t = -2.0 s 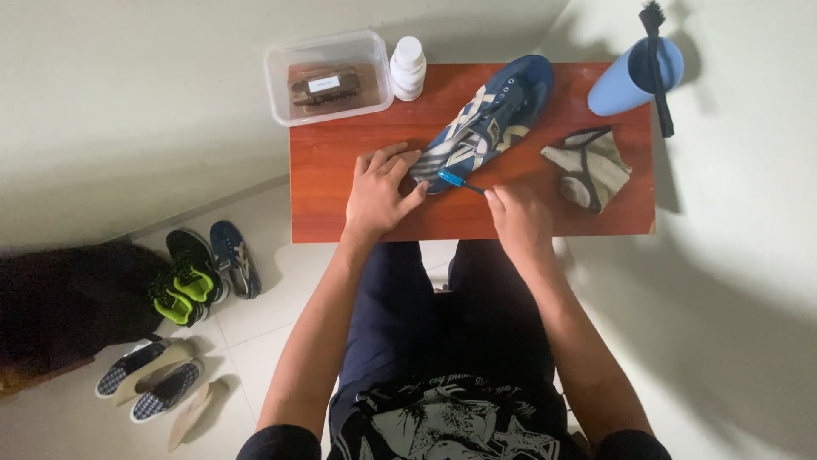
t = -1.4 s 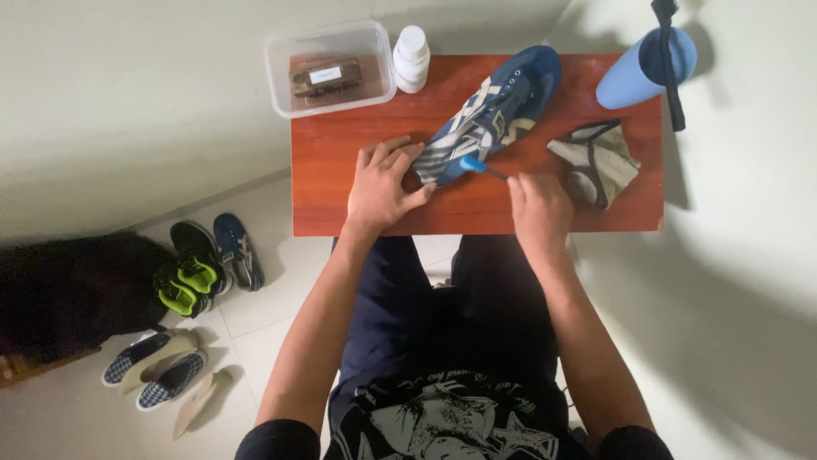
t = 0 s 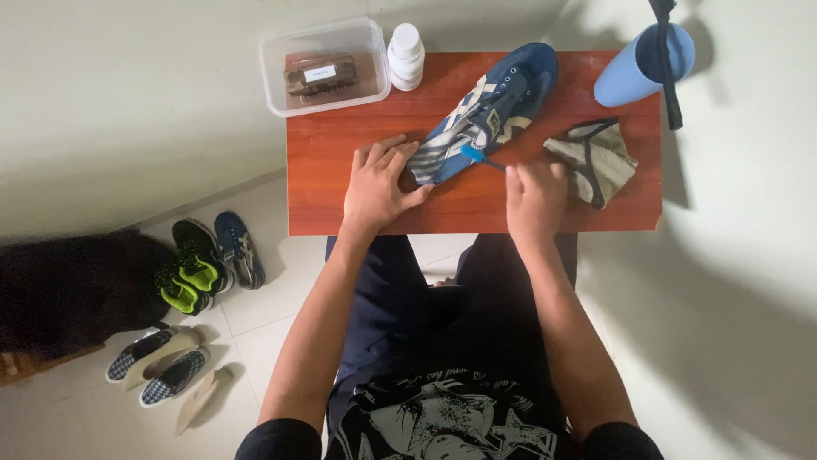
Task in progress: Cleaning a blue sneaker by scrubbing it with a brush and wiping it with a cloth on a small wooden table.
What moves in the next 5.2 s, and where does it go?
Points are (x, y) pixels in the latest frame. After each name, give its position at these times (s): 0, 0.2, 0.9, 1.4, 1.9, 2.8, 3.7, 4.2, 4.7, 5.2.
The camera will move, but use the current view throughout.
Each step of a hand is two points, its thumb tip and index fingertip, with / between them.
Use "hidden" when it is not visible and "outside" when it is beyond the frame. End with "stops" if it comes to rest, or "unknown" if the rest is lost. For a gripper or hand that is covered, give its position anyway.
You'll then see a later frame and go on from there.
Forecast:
blue toothbrush: (494, 164) (477, 177) (496, 172) (494, 171) (492, 173) (492, 172) (493, 172) (501, 165) stops
left hand: (431, 185)/(416, 145) (431, 185)/(415, 146) (498, 142)/(478, 89) (480, 131)/(466, 70) (466, 110)/(445, 83) (454, 125)/(481, 122) (459, 126)/(462, 113) (447, 140)/(466, 136) (456, 178)/(452, 129) (467, 175)/(459, 119)
right hand: (510, 165)/(513, 179) (491, 177)/(498, 181) (509, 167)/(512, 182) (515, 168)/(518, 192) (519, 171)/(521, 194) (518, 168)/(517, 191) (517, 172)/(523, 199) (521, 164)/(522, 185) (518, 163)/(518, 185) (516, 159)/(518, 180)

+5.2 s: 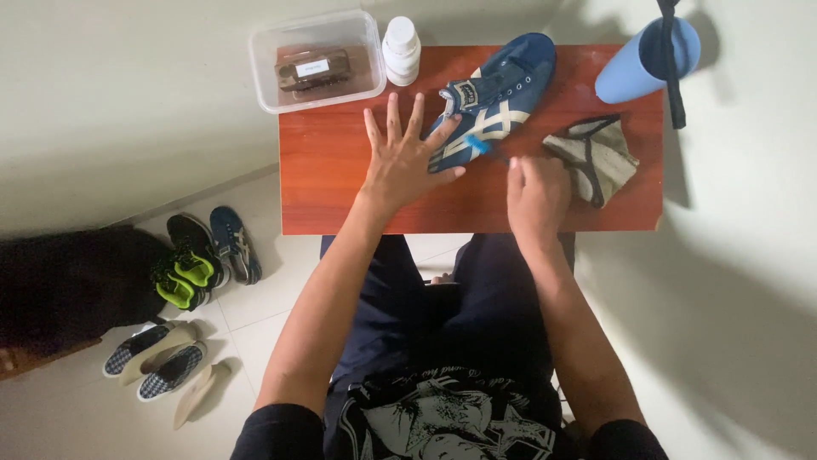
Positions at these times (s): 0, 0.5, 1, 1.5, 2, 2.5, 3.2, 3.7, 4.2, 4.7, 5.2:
blue toothbrush: (498, 157) (493, 165) (498, 158) (479, 173) (492, 165) (505, 147) (491, 159) (506, 157) (712, 79) (691, 75) (674, 68)
left hand: (466, 173)/(458, 116) (455, 188)/(457, 117) (457, 183)/(454, 122) (456, 181)/(453, 122) stops
right hand: (516, 157)/(517, 178) (506, 166)/(516, 175) (511, 163)/(517, 175) (491, 174)/(498, 179) (504, 166)/(510, 171) (518, 158)/(521, 162) (504, 171)/(503, 163) (520, 174)/(520, 164) (726, 101)/(722, 106) (731, 93)/(714, 112) (699, 101)/(682, 123)

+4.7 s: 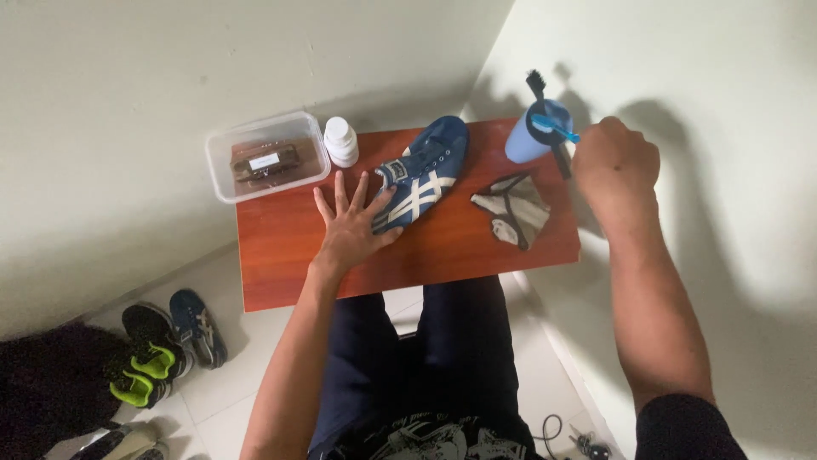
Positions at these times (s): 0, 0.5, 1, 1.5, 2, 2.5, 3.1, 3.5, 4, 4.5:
blue toothbrush: (567, 134) (555, 130) (554, 139) (539, 156) (430, 209) (424, 207) (425, 207) (431, 199) (426, 214) (430, 207)
left hand: (403, 231)/(393, 188) (401, 231)/(394, 189) (401, 229)/(394, 189) (400, 224)/(394, 187) (399, 226)/(392, 186) (394, 230)/(392, 184) (386, 227)/(390, 185) (394, 222)/(391, 183) stops
right hand: (596, 145)/(591, 159) (578, 152)/(571, 169) (580, 158)/(576, 169) (557, 174)/(554, 160) (443, 218)/(441, 211) (444, 220)/(439, 210) (441, 220)/(438, 207) (448, 212)/(442, 200) (442, 223)/(437, 213) (443, 219)/(442, 209)

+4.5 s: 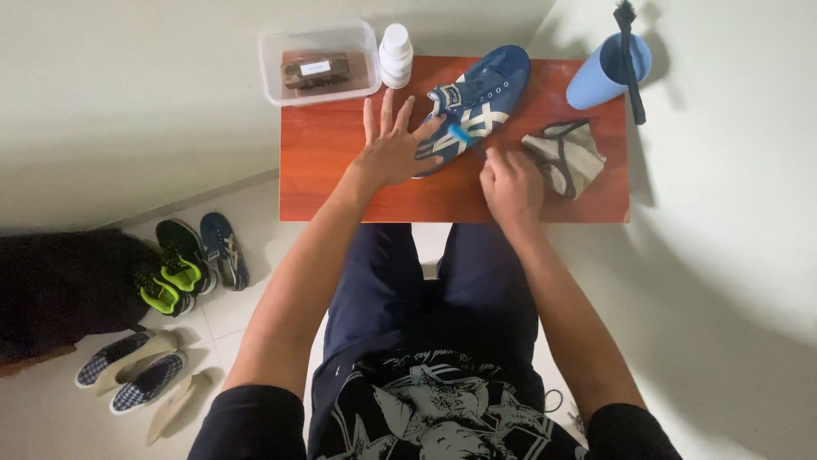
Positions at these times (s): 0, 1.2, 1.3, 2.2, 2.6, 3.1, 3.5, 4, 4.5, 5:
blue toothbrush: (479, 147) (494, 144) (485, 149) (481, 153) (501, 139) (485, 152) (488, 151) (494, 149) (482, 156) (489, 146)
right hand: (490, 161)/(490, 151) (505, 162)/(504, 162) (497, 163)/(498, 164) (494, 165)/(494, 158) (512, 157)/(513, 150) (495, 166)/(496, 161) (499, 164)/(499, 161) (509, 161)/(507, 165) (494, 166)/(495, 164) (505, 162)/(502, 158)

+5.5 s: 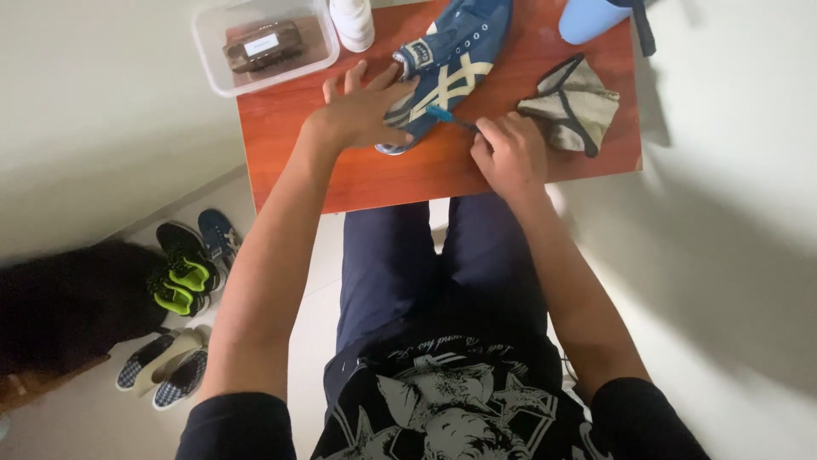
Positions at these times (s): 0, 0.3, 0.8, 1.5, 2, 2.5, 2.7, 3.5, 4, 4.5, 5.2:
blue toothbrush: (461, 123) (465, 121) (481, 109) (490, 104) (467, 122) (489, 104) (471, 117) (495, 102) (478, 112) (471, 124) (476, 115)
left hand: (408, 139)/(415, 82) (414, 134)/(418, 84) (419, 132)/(416, 91) (427, 138)/(416, 88) (426, 138)/(417, 88) (427, 137)/(417, 87) (427, 134)/(416, 88) (428, 138)/(417, 85) (432, 147)/(419, 85) (424, 149)/(417, 86) (426, 146)/(417, 86)
right hand: (487, 134)/(483, 132) (489, 132)/(485, 127) (496, 125)/(498, 118) (504, 121)/(505, 121) (482, 133)/(484, 127) (503, 123)/(505, 118) (486, 129)/(489, 124) (506, 118)/(508, 113) (491, 128)/(493, 126) (484, 134)/(486, 132) (489, 129)/(491, 126)

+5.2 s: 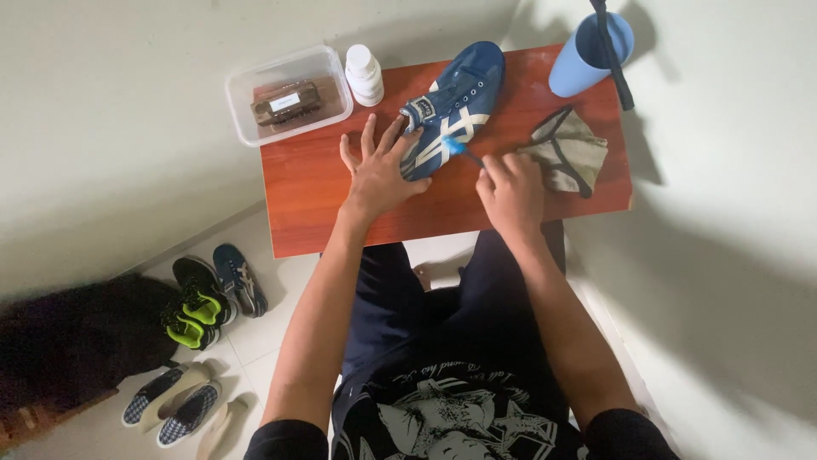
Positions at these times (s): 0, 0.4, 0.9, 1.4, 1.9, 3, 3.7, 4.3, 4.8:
blue toothbrush: (472, 157) (486, 147) (469, 159) (484, 146) (478, 150) (478, 154) (470, 159) (486, 149) (474, 156)

